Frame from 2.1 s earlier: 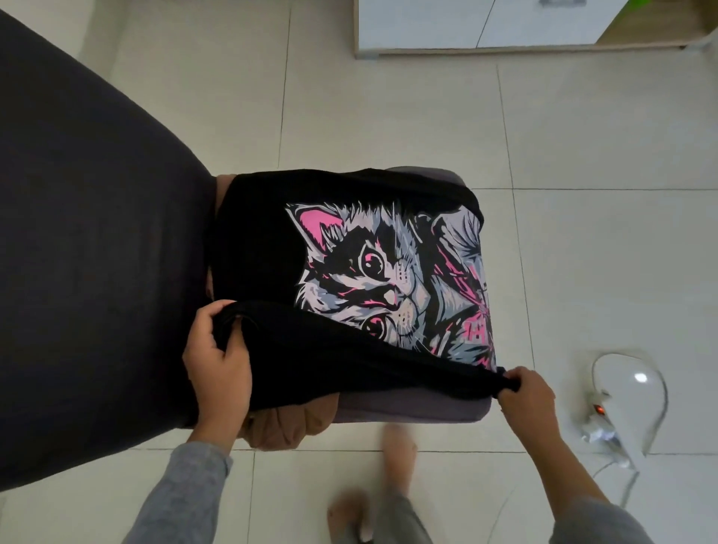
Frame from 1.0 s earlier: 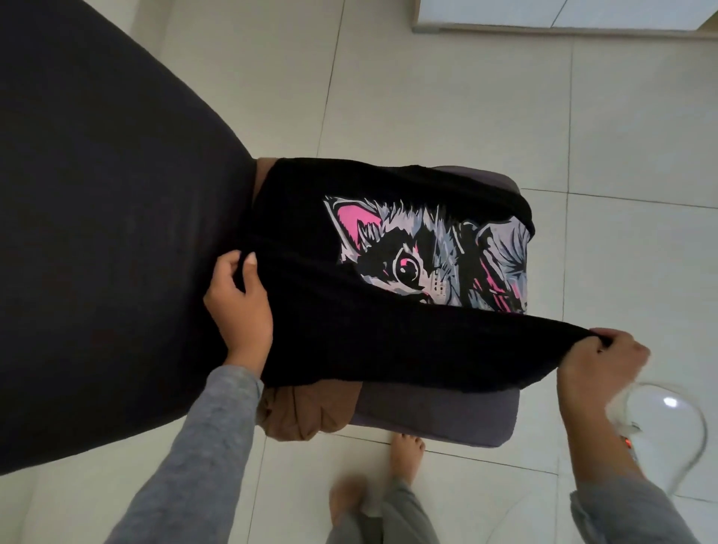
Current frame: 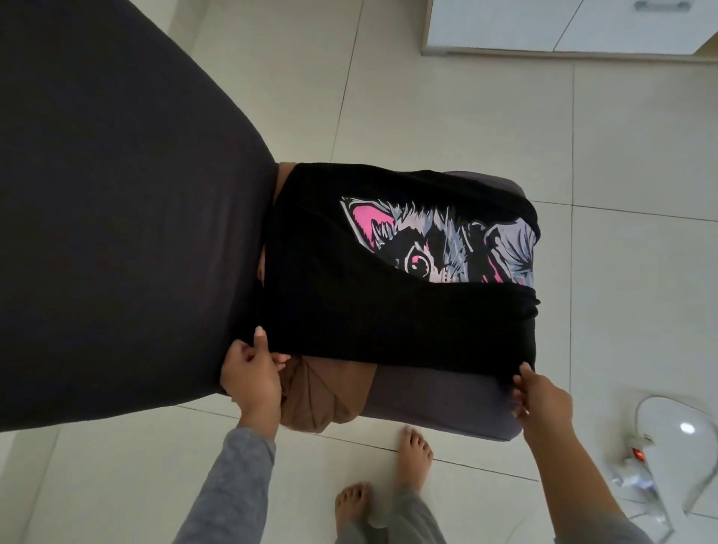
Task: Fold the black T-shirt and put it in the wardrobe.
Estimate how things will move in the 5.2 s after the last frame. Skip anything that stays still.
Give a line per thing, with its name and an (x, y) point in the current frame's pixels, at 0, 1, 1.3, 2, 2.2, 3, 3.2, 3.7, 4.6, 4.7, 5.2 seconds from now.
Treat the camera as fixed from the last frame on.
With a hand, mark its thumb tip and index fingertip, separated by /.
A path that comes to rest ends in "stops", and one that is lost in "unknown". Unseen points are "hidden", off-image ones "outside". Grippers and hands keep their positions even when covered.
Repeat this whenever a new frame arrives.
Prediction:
black printed T-shirt: (395, 269) (383, 283) (379, 270) (387, 259) (378, 275) (386, 265) (386, 267) (397, 263) (405, 252) (405, 252) (402, 269)
left hand: (256, 327)/(269, 349) (292, 274)/(289, 260) (319, 265)/(298, 243) (294, 253)/(295, 257) (292, 248)/(292, 253) (284, 306)/(289, 289) (316, 301)/(313, 319) (394, 228)/(398, 205) (444, 200)/(448, 190) (439, 193)/(441, 183) (371, 169)/(362, 165)
right hand: (519, 366)/(513, 381) (332, 252)/(348, 246) (320, 227)/(320, 227) (311, 243)/(319, 240) (323, 229)/(334, 220) (338, 329)/(338, 326) (369, 327)/(369, 336) (465, 237)/(473, 218) (489, 210)/(488, 202) (498, 214)/(493, 201) (535, 217)/(529, 210)

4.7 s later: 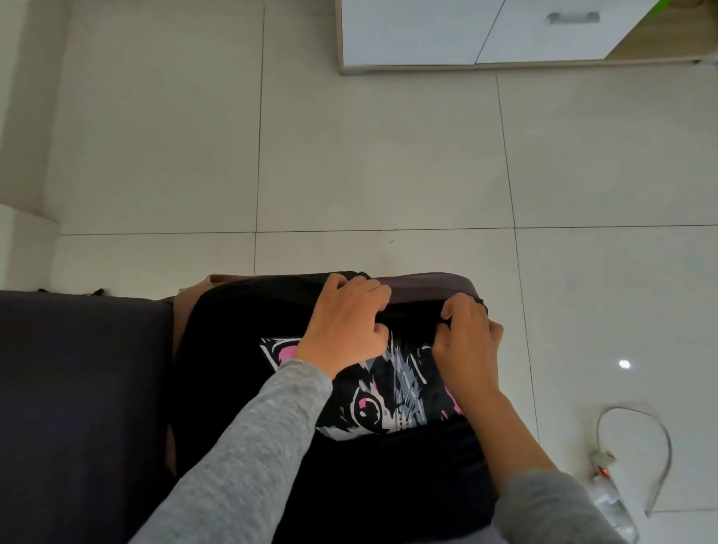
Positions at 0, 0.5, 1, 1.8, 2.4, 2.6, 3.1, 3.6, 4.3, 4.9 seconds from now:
black printed T-shirt: (348, 409) (349, 424) (352, 425) (353, 435) (343, 429) (355, 422) (356, 422) (347, 433) stops
left hand: (378, 320)/(379, 311) (293, 296)/(281, 290) (265, 342)/(254, 336) (266, 491)/(253, 467) (255, 541)/(255, 492) outside/(269, 503) outside (216, 470)/(217, 457) (275, 433)/(255, 382) (266, 424)/(229, 382)
right hand: (448, 327)/(441, 318) (488, 323)/(480, 308) (505, 328)/(505, 317) (522, 431)/(523, 420) (324, 497)/(323, 462) (293, 535)/(270, 495) outside (305, 450)/(313, 461) (313, 423)/(330, 373) (393, 428)/(407, 385)

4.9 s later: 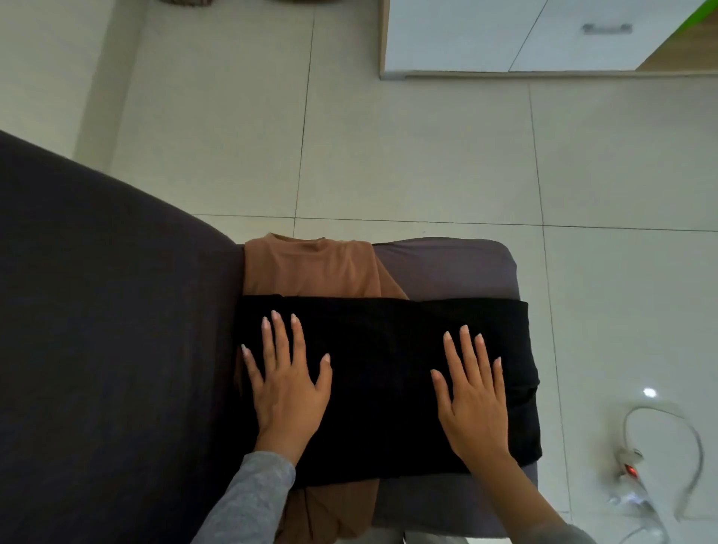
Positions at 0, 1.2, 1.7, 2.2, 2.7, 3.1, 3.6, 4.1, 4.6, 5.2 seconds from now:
black printed T-shirt: (387, 388) (378, 381) (379, 379) (385, 373) (445, 380) (482, 403) (371, 415) (362, 398) (360, 399) (352, 410)
left hand: (323, 356)/(290, 320) (532, 358)/(510, 322) (558, 437)/(539, 424) (556, 396)/(524, 394) (657, 421)/(644, 405) (611, 448)/(628, 428) (336, 478)/(341, 444) (271, 459)/(253, 478) (255, 471)/(269, 474) (260, 472)/(250, 482)
right hand: (437, 368)/(449, 334) (538, 332)/(539, 336) (562, 347)/(567, 354) (584, 342)/(587, 348) (662, 346)/(665, 355) (633, 311)/(633, 324) (318, 333)/(328, 339) (297, 318)/(289, 299) (273, 300)/(278, 304) (272, 306)/(258, 298)

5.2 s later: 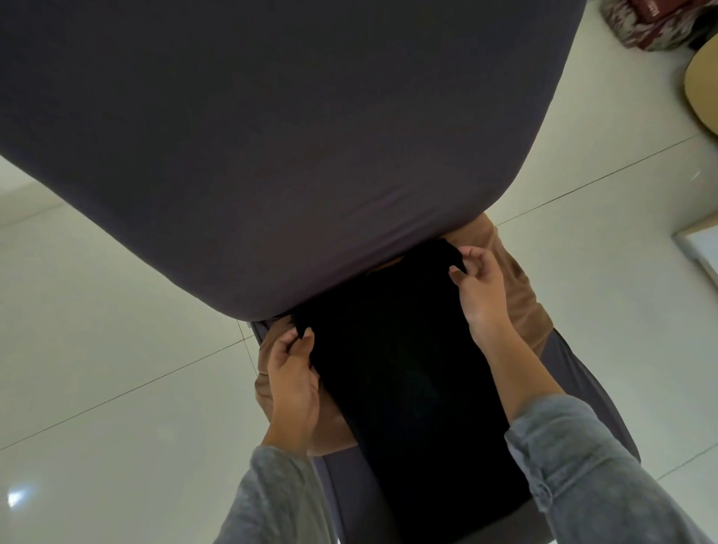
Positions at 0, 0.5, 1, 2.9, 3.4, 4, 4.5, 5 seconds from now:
black printed T-shirt: (415, 393) (426, 395) (426, 395) (661, 515) hidden hidden hidden hidden
left hand: (312, 334)/(305, 331) (384, 334)/(384, 303) (367, 340)/(333, 306) unknown
right hand: (453, 267)/(455, 252) (405, 304)/(395, 277) (455, 350)/(481, 319) outside/(575, 482) unknown

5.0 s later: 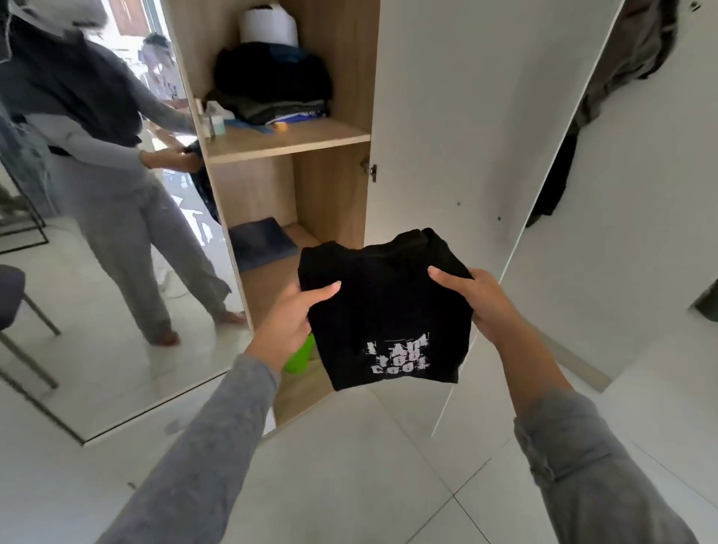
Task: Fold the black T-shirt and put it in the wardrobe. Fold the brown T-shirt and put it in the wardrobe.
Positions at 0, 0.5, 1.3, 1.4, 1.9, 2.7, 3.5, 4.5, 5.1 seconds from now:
black printed T-shirt: (387, 308) (351, 226) (302, 258) (301, 271) (300, 275) (292, 275) (292, 275) (292, 275) hidden
left hand: (341, 287)/(337, 269) (313, 222)/(313, 219) (280, 246)/(269, 242) (276, 284)/(264, 285) (265, 309)/(256, 303) (282, 296)/(265, 288) (277, 308)/(263, 311) (247, 275)/(222, 272) unknown
right hand: (427, 272)/(426, 273) (372, 204)/(374, 196) (334, 265)/(332, 263) (340, 278)/(336, 274) (339, 271)/(340, 265) (299, 285)/(299, 276) (305, 292)/(310, 292) (278, 254)/(267, 246) outside

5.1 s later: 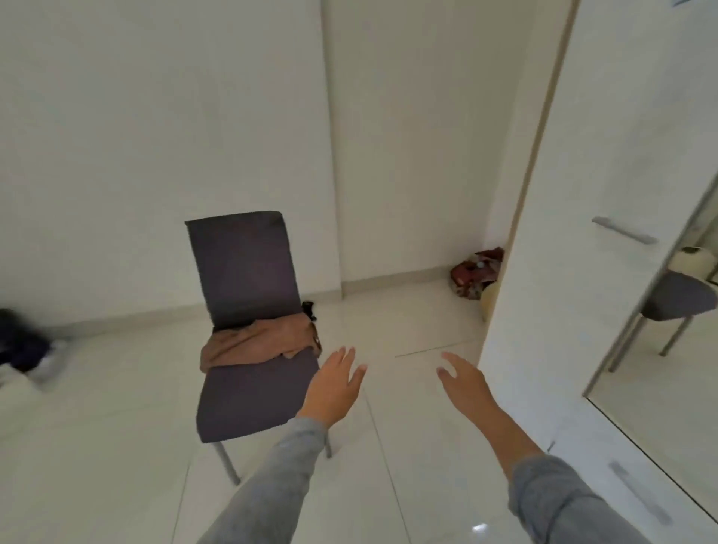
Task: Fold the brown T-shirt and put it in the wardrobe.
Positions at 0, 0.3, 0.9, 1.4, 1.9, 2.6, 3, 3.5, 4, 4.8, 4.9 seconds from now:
brown T-shirt: (260, 341) (260, 341) (260, 341) (255, 339) (258, 348) (259, 314) (261, 267) (269, 232) (258, 212) (255, 225) (250, 230)
left hand: (363, 363)/(352, 341) (233, 342)/(223, 329) (205, 304)/(205, 313) (238, 318)/(236, 319) (255, 343)/(256, 340) (237, 305)/(240, 304) (241, 238)/(255, 239) (258, 171)/(265, 174) (242, 148)/(250, 162) (252, 141)/(258, 148) (246, 149)/(248, 153)
right hand: (439, 369)/(440, 354) (313, 322)/(315, 315) (275, 297)/(277, 295) (284, 325)/(286, 327) (265, 320)/(268, 328) (264, 273)/(272, 288) (263, 239)/(264, 244) (265, 203)/(278, 198) (293, 180)/(291, 183) (258, 198)/(264, 199) (262, 199)/(268, 199)

